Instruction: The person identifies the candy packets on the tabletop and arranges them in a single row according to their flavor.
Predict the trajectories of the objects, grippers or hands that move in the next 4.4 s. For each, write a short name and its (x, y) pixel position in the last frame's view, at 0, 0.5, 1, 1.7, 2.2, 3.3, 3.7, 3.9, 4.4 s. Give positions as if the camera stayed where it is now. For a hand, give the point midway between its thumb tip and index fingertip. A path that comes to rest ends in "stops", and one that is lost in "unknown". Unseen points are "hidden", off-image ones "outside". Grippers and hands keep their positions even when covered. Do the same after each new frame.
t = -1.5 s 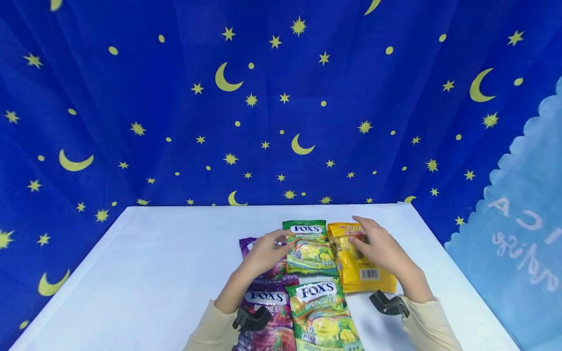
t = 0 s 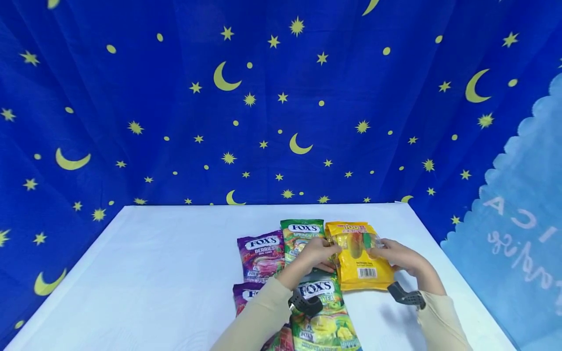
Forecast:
yellow mango candy packet: (358, 254) (360, 255) (362, 251) (336, 246) (320, 249) (290, 250) (267, 246) (249, 245) (215, 239)
left hand: (335, 249) (335, 248) (336, 244) (311, 236) (295, 240) (265, 241) (242, 234) (223, 233) (190, 231)
right hand: (372, 247) (374, 247) (376, 243) (353, 238) (337, 241) (308, 240) (286, 236) (267, 234) (234, 231)

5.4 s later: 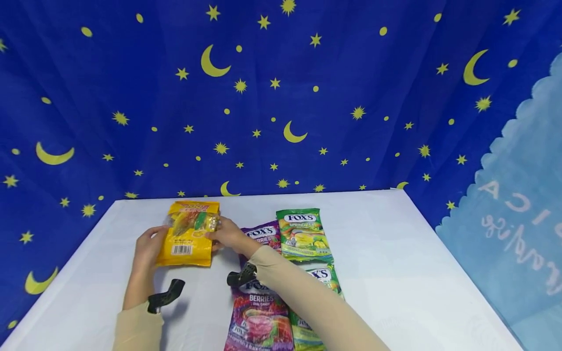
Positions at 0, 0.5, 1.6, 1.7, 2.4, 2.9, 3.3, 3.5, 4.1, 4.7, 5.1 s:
left hand: (159, 230) (161, 230) (237, 240) (238, 242) (240, 250) (240, 249) (241, 248) (240, 246) (244, 235) stops
right hand: (203, 228) (209, 231) (264, 239) (266, 238) (276, 241) (277, 250) (276, 243) (276, 241) (280, 235) (281, 229) (281, 228)

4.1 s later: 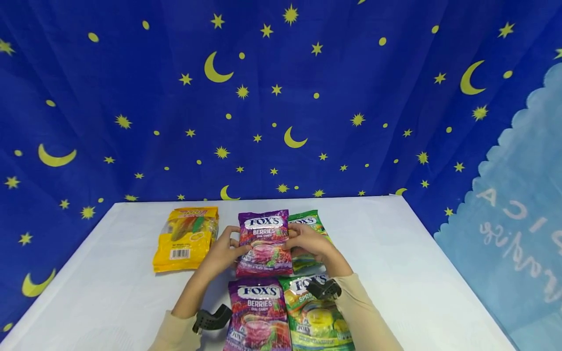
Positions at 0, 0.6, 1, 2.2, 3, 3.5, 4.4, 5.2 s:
purple Fox's berries candy packet: (264, 243) (266, 240) (265, 240) (249, 241) (234, 242) stops
left hand: (244, 239) (246, 236) (246, 235) (228, 237) (209, 239) (206, 241) (217, 263) (230, 295)
right hand: (280, 239) (281, 233) (281, 232) (266, 234) (247, 240) (244, 241) (258, 253) (287, 299)

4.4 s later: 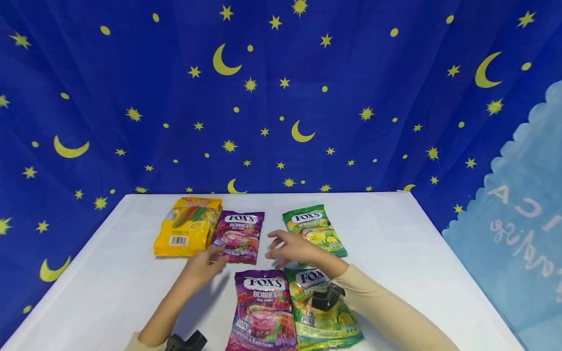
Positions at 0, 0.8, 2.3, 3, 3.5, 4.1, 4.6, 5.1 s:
purple Fox's berries candy packet: (263, 310) (263, 310) (260, 310) (261, 308) (267, 303) (279, 276) (285, 255) (288, 251)
left hand: (224, 255) (237, 286) (235, 293) (236, 295) (244, 289) (256, 262) (262, 241) (264, 238)
right hand: (264, 246) (292, 292) (286, 299) (278, 297) (284, 287) (298, 261) (302, 242) (302, 242)

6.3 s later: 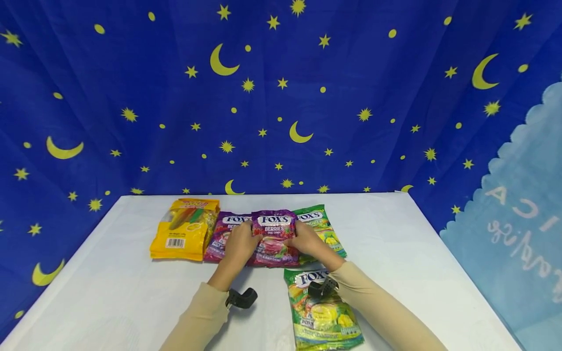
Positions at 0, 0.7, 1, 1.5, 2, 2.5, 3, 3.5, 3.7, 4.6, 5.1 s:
green Fox's spring tea candy packet: (319, 231) (319, 231) (319, 231) (319, 231) (317, 232) (319, 231) (321, 233) (320, 234) (318, 235) (302, 244) (294, 247)
left hand: (254, 229) (254, 232) (253, 232) (269, 232) (298, 240) (298, 236) (297, 232) (298, 232) (297, 231) (283, 239) (276, 241)
right hand: (285, 236) (286, 238) (285, 241) (302, 229) (331, 224) (333, 225) (333, 229) (333, 233) (332, 233) (317, 237) (309, 244)

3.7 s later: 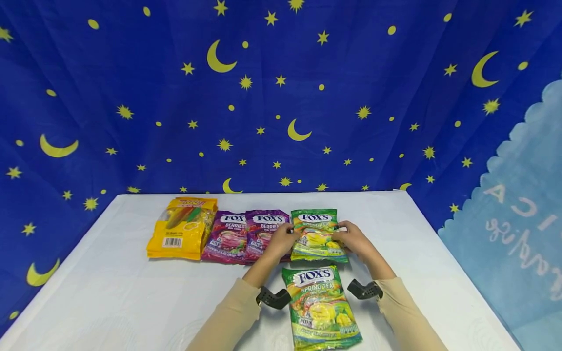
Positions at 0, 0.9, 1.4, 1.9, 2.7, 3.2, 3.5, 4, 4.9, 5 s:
green Fox's spring tea candy packet: (317, 235) (300, 245) (294, 246) (294, 248) (294, 248) (295, 248) (299, 246) (305, 235) stops
left hand: (295, 230) (281, 239) (275, 241) (275, 241) (275, 240) (277, 240) (281, 240) (288, 233) stops
right hand: (331, 232) (316, 236) (308, 243) (308, 244) (308, 243) (309, 242) (313, 241) (318, 231) stops

